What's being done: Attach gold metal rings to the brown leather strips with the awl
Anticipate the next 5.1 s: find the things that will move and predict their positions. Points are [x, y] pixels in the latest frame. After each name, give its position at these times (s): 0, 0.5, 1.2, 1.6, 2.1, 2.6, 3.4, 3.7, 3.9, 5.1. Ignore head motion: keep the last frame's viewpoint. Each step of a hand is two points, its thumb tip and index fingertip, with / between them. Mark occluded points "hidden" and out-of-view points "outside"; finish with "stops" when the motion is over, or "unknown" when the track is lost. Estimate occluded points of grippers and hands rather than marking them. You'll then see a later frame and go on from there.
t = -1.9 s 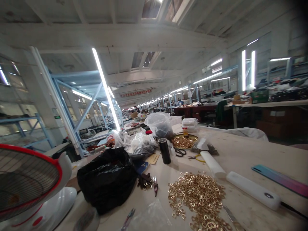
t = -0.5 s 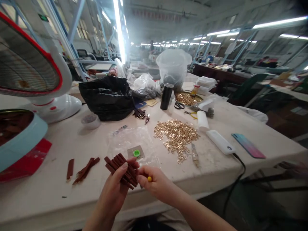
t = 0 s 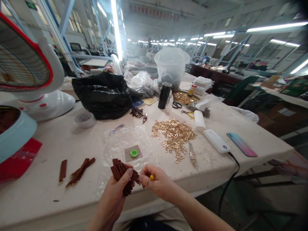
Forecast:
yellow-handled awl: [152, 178] [161, 170] [177, 162] [178, 163] [164, 172] [160, 173] [156, 180] [156, 180] [156, 181] [160, 177]
bunch of brown leather strips: [123, 176] [127, 175] [131, 177] [134, 179] [135, 175] [140, 180] [133, 174] [132, 174] [133, 174] [134, 178]
brown leather strip: hidden [137, 171] [139, 173] [139, 173] [136, 165] [141, 171] [132, 166] [131, 166] [132, 166] [136, 165]
gold metal ring: hidden hidden hidden [177, 154] [154, 167] [147, 168] [146, 170] [146, 170] [146, 171] [146, 176]
left hand: [132, 169]/[130, 168] [139, 168]/[135, 169] [143, 172]/[141, 177] [147, 176]/[144, 179] [149, 170]/[143, 173] [141, 176]/[144, 172] [144, 168]/[139, 171] [142, 169]/[138, 172] [145, 169]/[141, 173] [145, 170]/[141, 184]
right hand: [139, 179]/[144, 182] [151, 165]/[153, 175] [179, 161]/[176, 162] [180, 163]/[177, 163] [157, 171]/[154, 169] [148, 171]/[145, 167] [150, 172]/[143, 165] [149, 172]/[143, 166] [149, 173]/[143, 164] [147, 178]/[146, 178]

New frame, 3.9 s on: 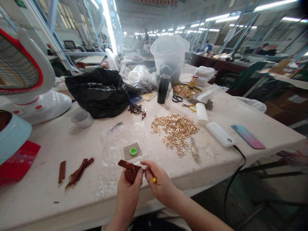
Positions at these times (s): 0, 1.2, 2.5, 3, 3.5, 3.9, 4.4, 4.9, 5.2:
yellow-handled awl: [154, 180] [159, 178] [153, 171] [152, 146] [144, 145] [149, 144] [155, 152] [153, 166] [149, 169]
bunch of brown leather strips: [130, 175] [130, 179] [130, 178] [113, 173] [109, 173] [111, 173] [117, 173] [120, 177] [121, 177]
brown leather strip: [129, 166] [133, 166] [150, 162] [126, 155] [121, 155] [123, 154] [131, 153] [137, 160] [139, 161]
gold metal ring: [144, 171] [143, 177] [140, 173] [133, 170] [126, 168] [122, 166] [129, 165] hidden hidden
left hand: [143, 169]/[139, 173] [142, 170]/[138, 185] [143, 174]/[140, 174] [124, 165]/[123, 168] [119, 165]/[119, 169] [122, 164]/[122, 169] [127, 166]/[128, 169] [134, 171]/[131, 172] [135, 172]/[132, 175]
right hand: [148, 172]/[141, 164] [145, 179]/[143, 179] [140, 170]/[138, 174] [150, 136]/[146, 148] [139, 138]/[138, 146] [149, 135]/[145, 145] [157, 139]/[151, 151] [143, 160]/[141, 166] [135, 170]/[135, 174]

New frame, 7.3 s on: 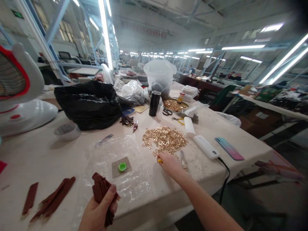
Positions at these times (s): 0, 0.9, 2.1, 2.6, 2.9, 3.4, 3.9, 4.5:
yellow-handled awl: [159, 160] [148, 190] [144, 196] [142, 202] [139, 203] [142, 197] [143, 203] [144, 189]
bunch of brown leather strips: [103, 193] [103, 197] [109, 202] [115, 200] [109, 200] [113, 202] [112, 204] [118, 201]
brown leather strip: hidden [103, 185] [106, 192] [112, 188] [107, 190] [110, 192] [116, 186] [135, 177]
gold metal ring: hidden [131, 191] [129, 191] [131, 193] [127, 192] [129, 192] [128, 199] hidden
left hand: [116, 185]/[113, 193] [120, 187]/[117, 192] [125, 191]/[122, 192] [128, 192]/[124, 201] [124, 191]/[122, 201] [128, 196]/[123, 208] [127, 196]/[123, 210] [131, 195]/[130, 194]
right hand: [160, 162]/[157, 161] [136, 192]/[137, 190] [129, 193]/[131, 197] [131, 196]/[131, 198] [131, 196]/[130, 200] [130, 193]/[134, 200] [127, 206]/[130, 208] [131, 188]/[131, 191]

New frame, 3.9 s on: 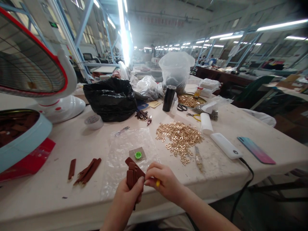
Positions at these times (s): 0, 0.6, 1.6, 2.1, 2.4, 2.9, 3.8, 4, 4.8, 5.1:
yellow-handled awl: [158, 184] [159, 172] [153, 149] [156, 148] [163, 156] [156, 171] [143, 173] [148, 166] [153, 190] [163, 174]
bunch of brown leather strips: [132, 180] [136, 179] [120, 171] [119, 172] [124, 175] [127, 177] [122, 179] [89, 174] [124, 183] [122, 177]
brown leather strip: [135, 167] [151, 162] [131, 157] [131, 156] [137, 155] [143, 161] [136, 165] [103, 163] [97, 169] [97, 169]
gold metal ring: [145, 179] hidden hidden [129, 166] [136, 167] hidden hidden hidden hidden hidden
left hand: [144, 176]/[141, 187] [147, 176]/[146, 176] [129, 166]/[129, 170] [130, 166]/[130, 171] [137, 169]/[134, 171] [140, 173]/[137, 174] [131, 177]/[130, 179] [100, 174]/[98, 175] [129, 172]/[133, 168] [133, 170]/[133, 170]
right hand: [145, 183]/[146, 186] [148, 170]/[147, 173] [149, 141]/[147, 150] [156, 139]/[151, 149] [164, 145]/[156, 157] [145, 166]/[144, 170] [131, 177]/[131, 177] [133, 167]/[134, 166] [141, 191]/[145, 195] [153, 172]/[157, 178]

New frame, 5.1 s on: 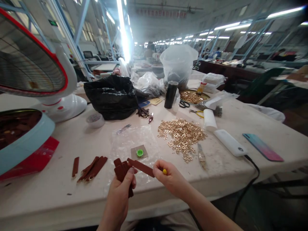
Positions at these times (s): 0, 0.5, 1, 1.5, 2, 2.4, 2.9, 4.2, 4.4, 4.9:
yellow-handled awl: [165, 172] [169, 180] [174, 149] [168, 162] [159, 173] [160, 175] [157, 177] [158, 186] [158, 179] [156, 175]
bunch of brown leather strips: [123, 175] [143, 189] [124, 174] [126, 180] [129, 182] [131, 182] [127, 177] [132, 182] [135, 178] [137, 179]
brown leather strip: [142, 167] [152, 184] [132, 164] [126, 168] [125, 172] [127, 173] [125, 178] [133, 168] [140, 166] [149, 166]
gold metal ring: hidden hidden hidden hidden [146, 173] [144, 175] [145, 174] [145, 180] [146, 178] hidden
left hand: [134, 168]/[134, 167] [152, 189]/[155, 190] [135, 166]/[137, 169] [136, 172]/[135, 167] [141, 169]/[136, 168] [142, 171]/[139, 172] [140, 171]/[136, 171] [144, 174]/[140, 186] [147, 175]/[143, 187] [149, 178]/[148, 176]
right hand: [154, 170]/[158, 176] [161, 181]/[162, 185] [175, 149]/[173, 149] [158, 163]/[162, 165] [149, 170]/[152, 176] [146, 176]/[151, 177] [146, 174]/[148, 179] [146, 184]/[143, 183] [146, 175]/[148, 181] [145, 174]/[146, 174]

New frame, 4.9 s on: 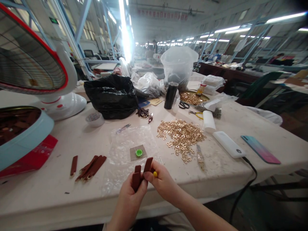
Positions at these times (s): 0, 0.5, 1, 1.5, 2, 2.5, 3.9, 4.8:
yellow-handled awl: [155, 175] [152, 170] [155, 144] [156, 145] [163, 155] [176, 154] [147, 184] [143, 183]
bunch of brown leather strips: [136, 179] [133, 176] [117, 171] [118, 171] [124, 174] [123, 176] [122, 186] [68, 168]
brown leather strip: [148, 166] [147, 160] [130, 158] [131, 157] [137, 155] [137, 158] [138, 166] [82, 164]
left hand: [148, 178]/[147, 176] [144, 175]/[142, 176] [128, 165]/[125, 168] [129, 165]/[127, 170] [136, 168]/[133, 169] [136, 170]/[132, 172] [136, 185]/[133, 183] [74, 168]/[74, 172]
right hand: [144, 174]/[145, 174] [141, 166]/[142, 172] [152, 137]/[149, 145] [156, 136]/[150, 145] [165, 142]/[157, 155] [180, 143]/[169, 152] [130, 190]/[132, 189] [126, 189]/[132, 193]

